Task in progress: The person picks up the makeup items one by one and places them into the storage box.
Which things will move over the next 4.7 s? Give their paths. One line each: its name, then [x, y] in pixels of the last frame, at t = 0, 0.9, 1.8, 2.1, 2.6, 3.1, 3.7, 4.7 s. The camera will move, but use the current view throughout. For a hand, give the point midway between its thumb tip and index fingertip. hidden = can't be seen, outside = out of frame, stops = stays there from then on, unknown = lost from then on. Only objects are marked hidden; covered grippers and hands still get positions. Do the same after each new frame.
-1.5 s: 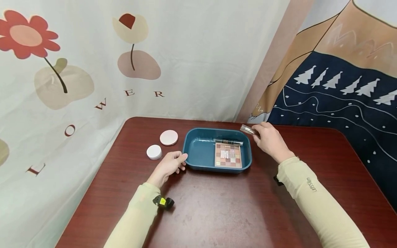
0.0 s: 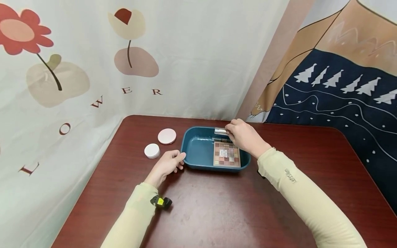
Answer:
lipstick tube with clear cap: [223, 132] [219, 132] [212, 131] [210, 131] [207, 134] [205, 135] [203, 138] [202, 143]
right hand: [222, 133] [216, 133] [210, 132] [207, 133] [204, 135] [202, 135] [200, 138] [199, 141]

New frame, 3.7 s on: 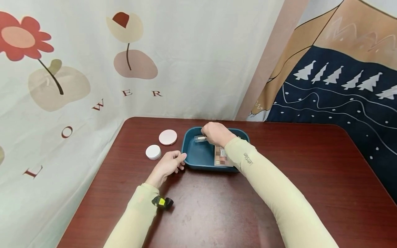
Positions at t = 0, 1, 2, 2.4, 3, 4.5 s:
right hand: [201, 138] [199, 141] [206, 139] [209, 138] [218, 137] [238, 145]

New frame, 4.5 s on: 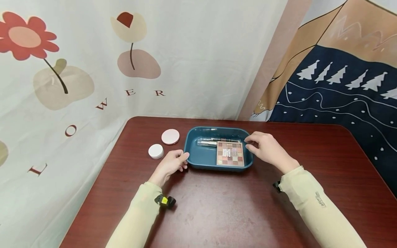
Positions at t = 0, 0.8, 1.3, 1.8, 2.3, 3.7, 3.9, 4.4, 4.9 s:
left hand: [181, 159] [181, 159] [181, 158] [181, 158] [181, 158] [159, 151] [152, 149] stops
right hand: [241, 144] [248, 153] [246, 159] stops

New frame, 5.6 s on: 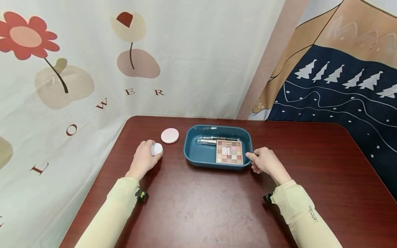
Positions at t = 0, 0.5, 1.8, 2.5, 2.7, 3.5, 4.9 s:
small round white jar: [156, 149] [157, 149] [168, 145] [182, 144] [184, 144] [193, 144] [200, 144]
left hand: [151, 149] [152, 147] [164, 145] [178, 144] [181, 144] [190, 145] [197, 145]

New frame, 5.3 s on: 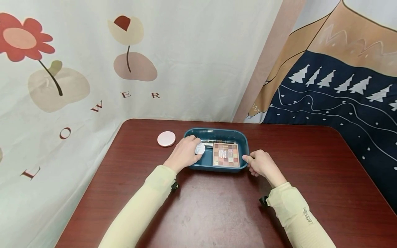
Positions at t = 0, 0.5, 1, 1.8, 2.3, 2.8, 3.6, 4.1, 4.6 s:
left hand: [195, 149] [196, 150] [196, 149] [194, 151] [193, 149] [191, 147] [193, 146] [184, 138] [168, 134]

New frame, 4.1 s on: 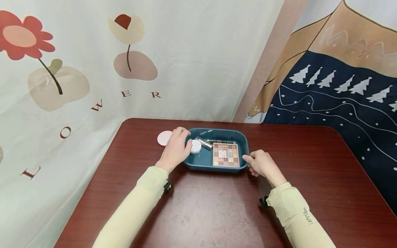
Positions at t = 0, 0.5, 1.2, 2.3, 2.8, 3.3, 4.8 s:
left hand: [185, 138] [168, 133] [163, 137] [164, 138] [164, 138] [163, 140] [166, 136]

